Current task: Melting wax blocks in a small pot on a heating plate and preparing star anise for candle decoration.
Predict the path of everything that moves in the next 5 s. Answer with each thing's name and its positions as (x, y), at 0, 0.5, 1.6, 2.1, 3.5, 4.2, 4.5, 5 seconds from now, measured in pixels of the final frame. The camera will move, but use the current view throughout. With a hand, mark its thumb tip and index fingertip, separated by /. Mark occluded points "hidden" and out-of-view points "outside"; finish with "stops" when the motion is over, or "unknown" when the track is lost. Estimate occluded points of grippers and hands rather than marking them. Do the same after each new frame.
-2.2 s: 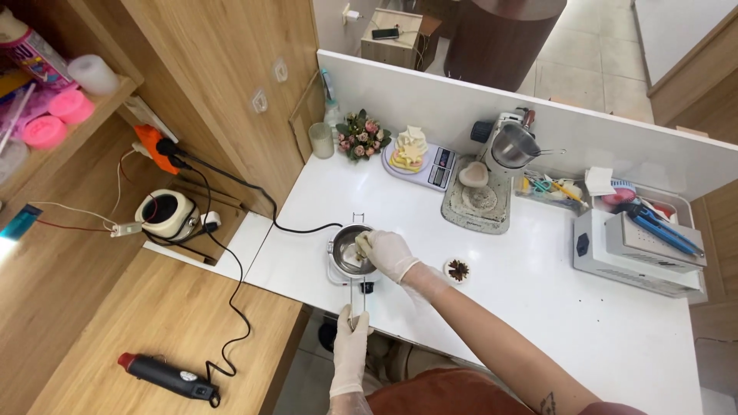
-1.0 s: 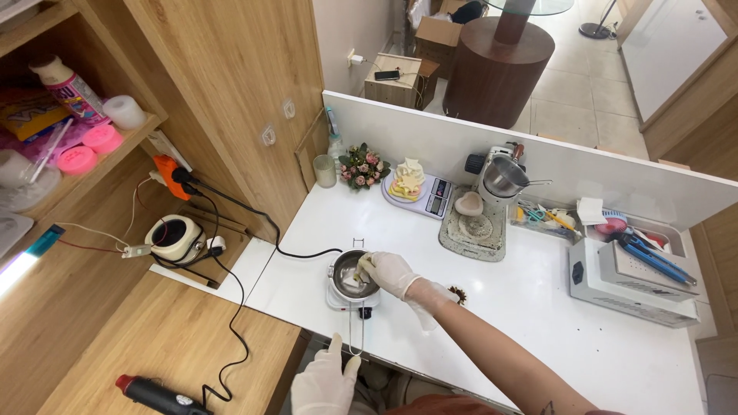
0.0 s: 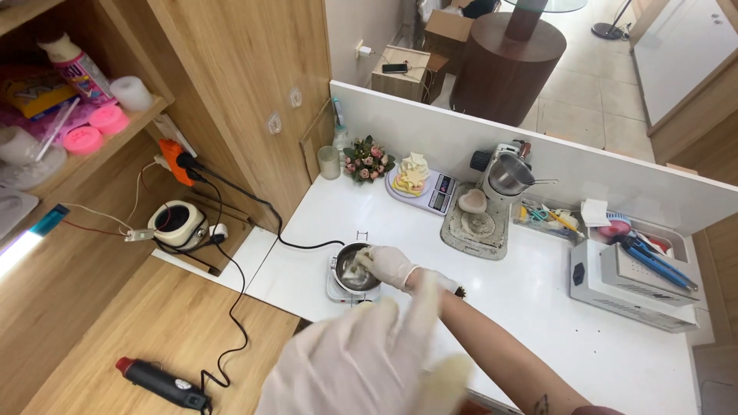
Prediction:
left hand: (443, 363)/(417, 278) (366, 312)/(328, 295) (350, 312)/(363, 313) (347, 309)/(363, 307) stops
right hand: (360, 255)/(361, 264) (357, 252)/(360, 259) (355, 253)/(357, 264) (359, 252)/(359, 258) (349, 260)/(356, 270) stops

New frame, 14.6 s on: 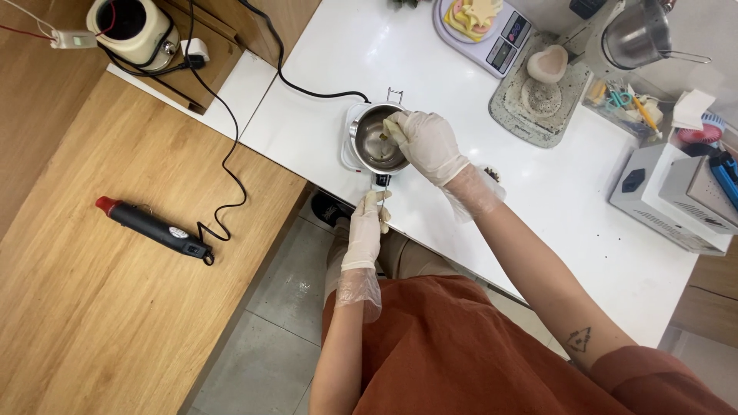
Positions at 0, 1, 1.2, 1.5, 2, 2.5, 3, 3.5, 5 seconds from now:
small gold stirring spoon: (387, 131) (388, 132) (392, 131) (395, 131) (397, 140) (397, 141) (394, 138) (395, 136) (393, 147)
right hand: (386, 125)/(394, 131) (391, 124)/(395, 132) (395, 121)/(397, 129) (396, 123)/(400, 128) (398, 126)/(401, 132) (397, 127)/(401, 136) (393, 132)/(400, 139) (398, 131)/(403, 136) (394, 137)/(400, 145)

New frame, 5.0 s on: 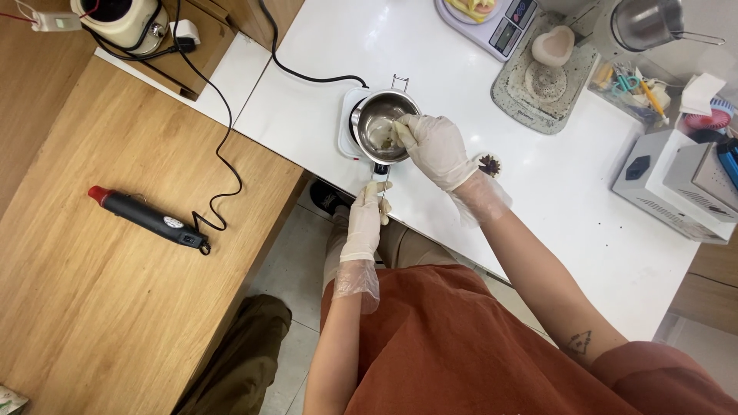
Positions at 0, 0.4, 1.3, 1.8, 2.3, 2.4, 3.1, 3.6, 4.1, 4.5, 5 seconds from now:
small gold stirring spoon: (395, 135) (393, 136) (389, 140) (395, 141) (401, 122) (397, 133) (395, 127) (392, 131) (396, 116) (396, 114) (395, 123)
right hand: (396, 125)/(402, 133) (397, 129)/(403, 134) (389, 136)/(394, 135) (401, 128)/(400, 139) (415, 111)/(408, 121) (407, 122)/(404, 134) (412, 117)/(403, 129) (405, 100)/(400, 119) (406, 96)/(400, 114) (406, 102)/(404, 119) (406, 108)/(403, 123)

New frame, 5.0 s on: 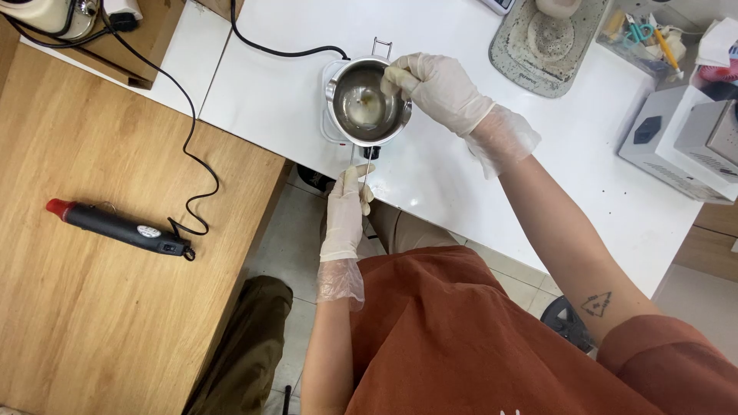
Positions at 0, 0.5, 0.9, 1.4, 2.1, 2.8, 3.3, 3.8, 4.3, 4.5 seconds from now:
small gold stirring spoon: (378, 91) (367, 88) (376, 105) (383, 94) (382, 106) (381, 102) (384, 113) (379, 113) (384, 111) (388, 103)
right hand: (390, 71)/(388, 90) (382, 85)/(377, 95) (387, 87)/(386, 105) (397, 78)/(393, 98) (392, 88)/(393, 109) (396, 85)/(392, 107) (397, 93)/(393, 112) (394, 91)/(388, 112) (400, 91)/(394, 108) (405, 91)/(398, 106)

